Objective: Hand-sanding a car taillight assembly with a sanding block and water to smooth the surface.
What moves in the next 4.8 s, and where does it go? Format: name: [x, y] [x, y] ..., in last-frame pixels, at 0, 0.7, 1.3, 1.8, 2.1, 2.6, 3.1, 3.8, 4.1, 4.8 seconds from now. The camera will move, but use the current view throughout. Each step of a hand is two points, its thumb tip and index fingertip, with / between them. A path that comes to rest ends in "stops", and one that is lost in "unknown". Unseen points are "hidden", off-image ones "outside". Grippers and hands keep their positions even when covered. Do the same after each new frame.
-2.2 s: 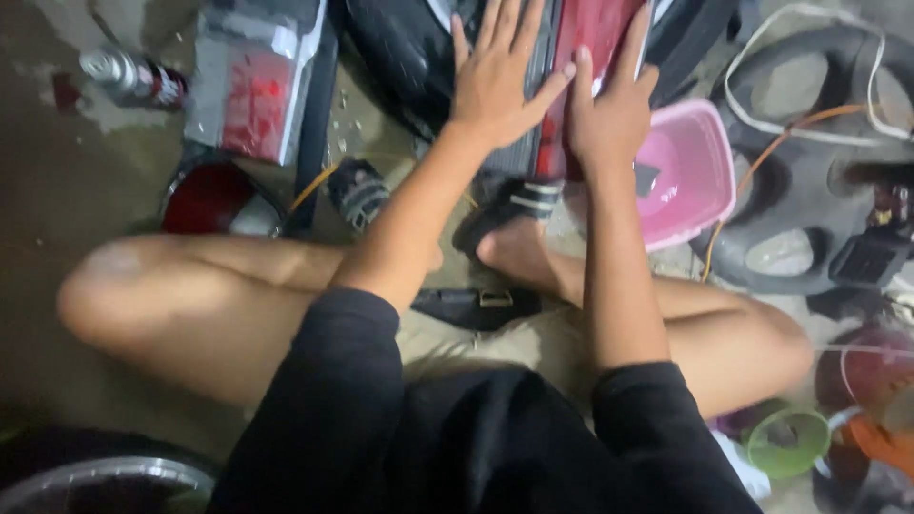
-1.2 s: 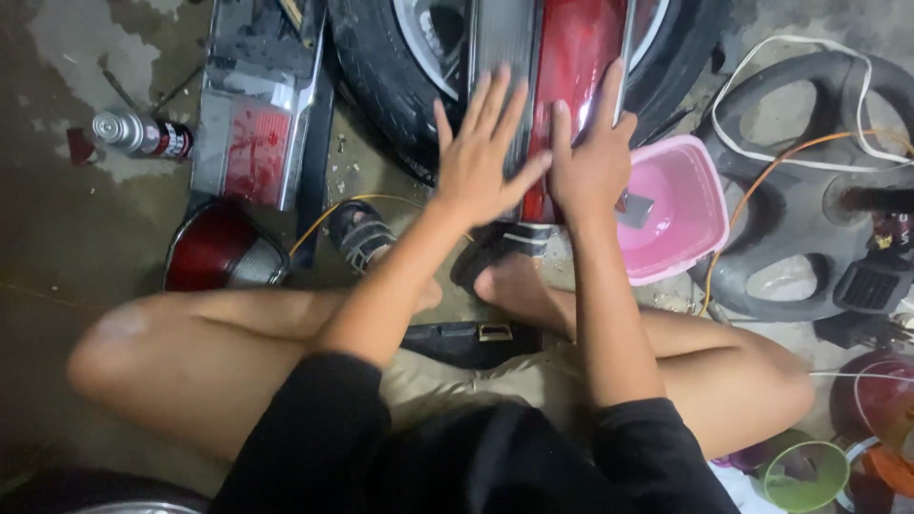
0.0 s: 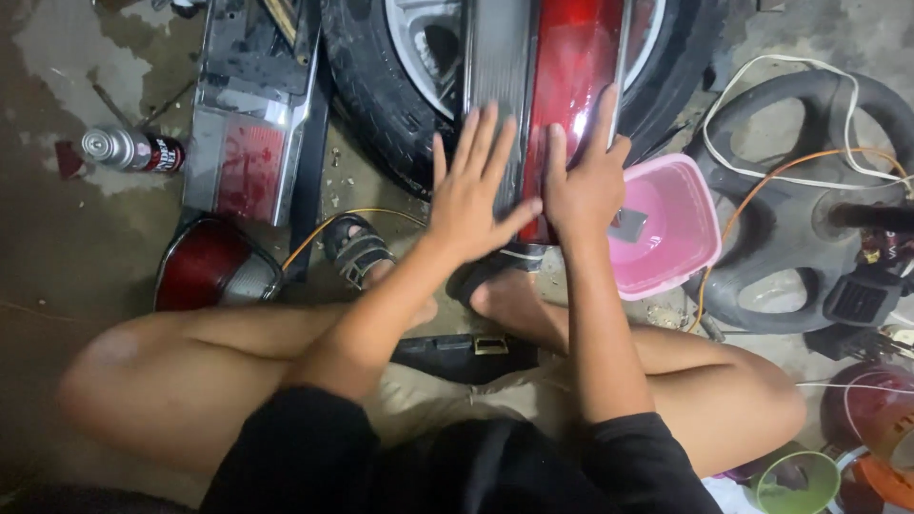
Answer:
left hand: [540, 204]/[510, 122] [533, 278]/[509, 208] [527, 276]/[500, 209] [524, 269]/[495, 192] [550, 143]/[518, 65] [529, 210]/[508, 135] [536, 189]/[505, 105] [540, 218]/[516, 148] [489, 260]/[497, 241] [598, 294]/[610, 250]
right hand: [556, 131]/[615, 92] [557, 123]/[616, 85] [552, 119]/[611, 81] [552, 123]/[610, 87] [553, 125]/[610, 87] [548, 126]/[607, 88] [551, 128]/[612, 89] [563, 119]/[622, 81] [577, 131]/[624, 91] [669, 223]/[666, 217]

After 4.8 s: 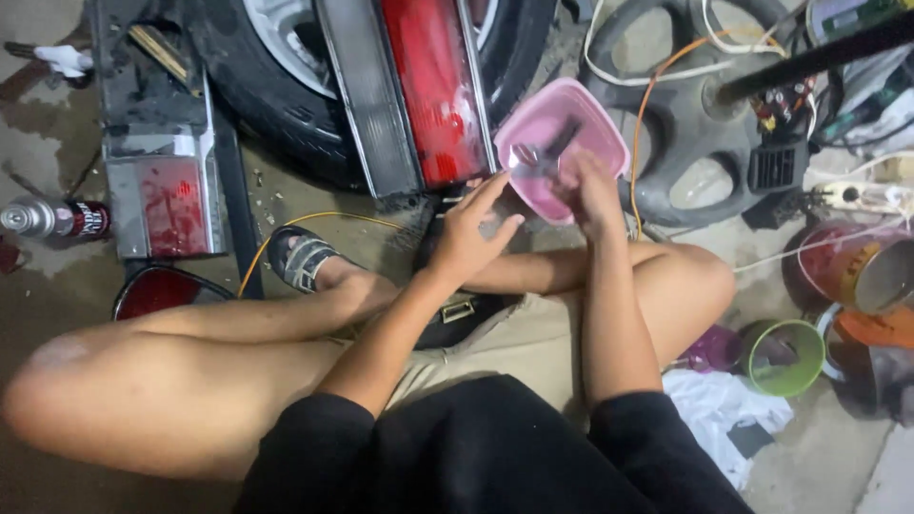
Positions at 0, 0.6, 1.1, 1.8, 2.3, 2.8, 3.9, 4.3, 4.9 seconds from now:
gray sandpaper sheet: [563, 140] [534, 154] [466, 139] [411, 122] [402, 101] [419, 106] [443, 126] [442, 74] [444, 54]
left hand: [517, 219]/[510, 173] [490, 222]/[495, 198] [451, 185]/[440, 152] [394, 130]/[390, 122] [400, 134]/[385, 105] [412, 173]/[392, 106] [394, 76]/[374, 28] [392, 48]/[370, 6] [393, 46]/[371, 14]
right hand: [576, 148]/[577, 147] [556, 163]/[552, 165] [474, 148]/[473, 102] [526, 182]/[527, 194] [475, 94]/[456, 66] [421, 157]/[419, 113] [408, 184]/[434, 118] [396, 137]/[427, 69] [397, 121]/[428, 52]

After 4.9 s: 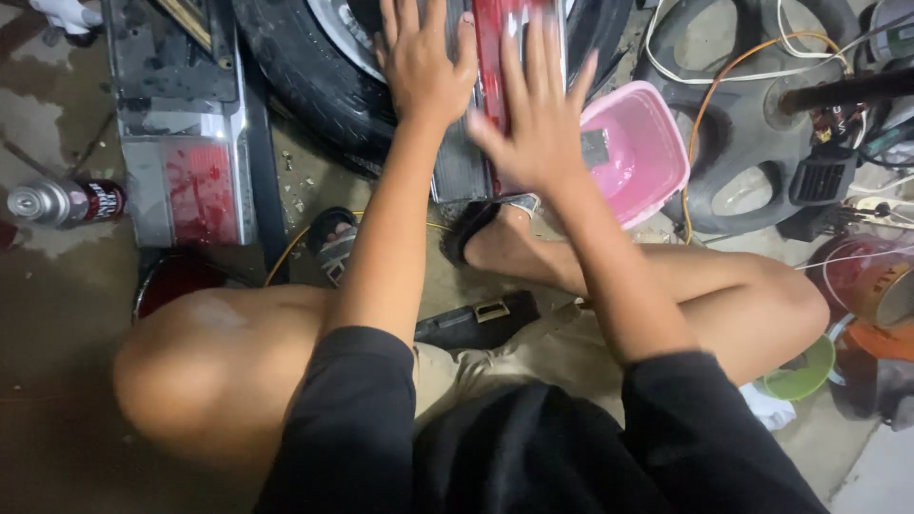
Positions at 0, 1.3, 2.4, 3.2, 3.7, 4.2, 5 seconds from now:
gray sandpaper sheet: [531, 43] [534, 135] [525, 42] [529, 141] [534, 120] [512, 46] [510, 119]
right hand: [466, 117]/[510, 37] [477, 221]/[522, 135] [463, 135]/[505, 41] [476, 226]/[516, 143] [475, 206]/[517, 117] [450, 128]/[488, 46] [451, 194]/[492, 112]

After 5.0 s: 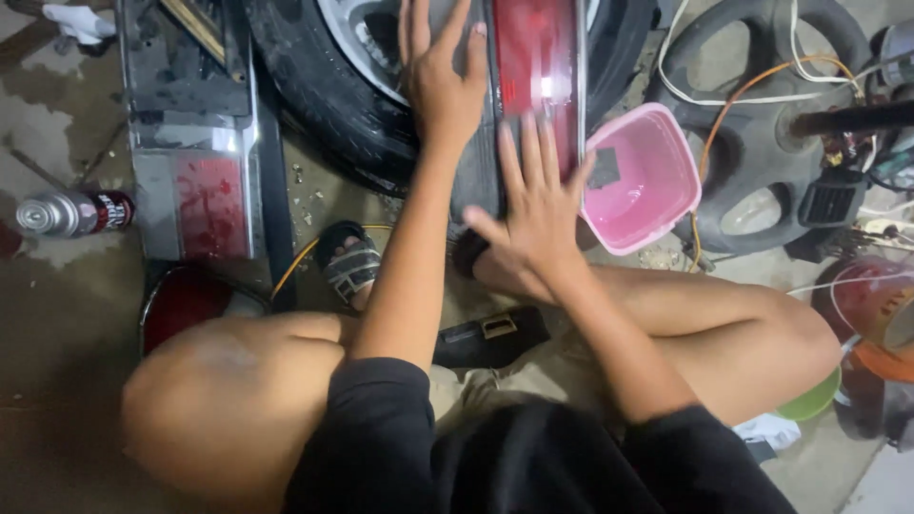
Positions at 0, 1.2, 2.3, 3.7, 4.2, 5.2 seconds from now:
red and clear rectangular taillight: [508, 89] [502, 73] [505, 79] [502, 81] [507, 78] [504, 68]
gray sandpaper sheet: [524, 138] [534, 65] [534, 109] [525, 146] [529, 87] [530, 100]
left hand: [479, 36]/outside [481, 31]/outside [480, 38]/outside [476, 41]/outside [485, 21]/[460, 23] [493, 21]/outside
right hand: [462, 210]/[506, 130] [473, 128]/[511, 54] [481, 174]/[513, 98] [471, 211]/[506, 139] [475, 161]/[511, 85] [477, 169]/[511, 93]

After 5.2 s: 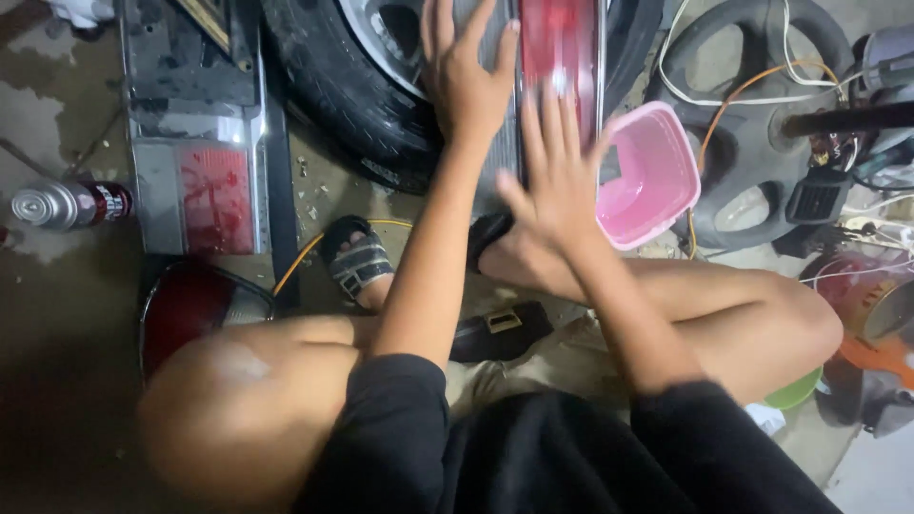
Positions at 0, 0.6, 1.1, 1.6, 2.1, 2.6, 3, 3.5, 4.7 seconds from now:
red and clear rectangular taillight: [524, 74] [525, 71] [524, 67] [529, 72] [512, 77] [520, 74] [520, 69] [504, 50] [495, 45]
gray sandpaper sheet: [550, 106] [556, 155] [542, 143] [551, 109] [541, 59] [538, 13] [549, 115] [530, 62] [499, 136]
left hand: [514, 29]/outside [504, 28]/outside [505, 33]/outside [516, 38]/[498, 1] [493, 33]/outside [499, 29]/outside [499, 36]/outside [559, 128]/[554, 69] [528, 201]/[514, 141]
right hand: [497, 172]/[530, 99] [503, 222]/[537, 152] [490, 207]/[524, 136] [493, 171]/[530, 101] [477, 128]/[522, 50] [474, 78]/[515, 1] [492, 166]/[529, 98] [591, 123]/[541, 114] [590, 20]/[549, 3]

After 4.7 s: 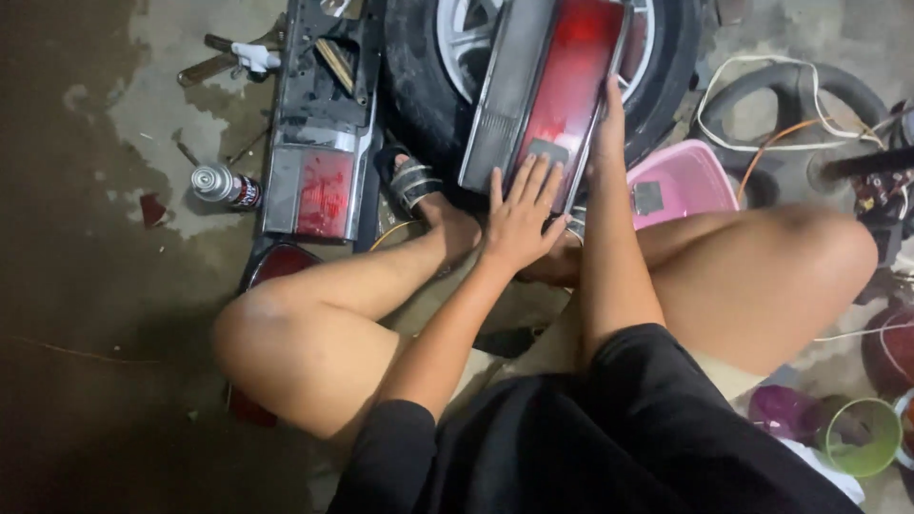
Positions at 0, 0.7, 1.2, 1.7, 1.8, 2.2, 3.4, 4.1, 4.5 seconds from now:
gray sandpaper sheet: [544, 160] [556, 107] [563, 136] [566, 111] [571, 107] [554, 121] [554, 116] [559, 113] [564, 56]
left hand: [568, 217]/[556, 162] [595, 167]/[568, 102] [597, 194]/[576, 136] [600, 177]/[580, 115] [601, 172]/[584, 110] [589, 194]/[568, 123] [589, 166]/[571, 116] [592, 177]/[580, 113] [592, 123]/[585, 58]
right hand: [616, 81]/[586, 76] [593, 94]/[584, 89] [597, 83]/[595, 79] [589, 84]/[592, 78] [598, 84]/[588, 85] [626, 94]/[597, 90] [599, 81]/[583, 100] [624, 74]/[592, 68] [609, 81]/[578, 89]

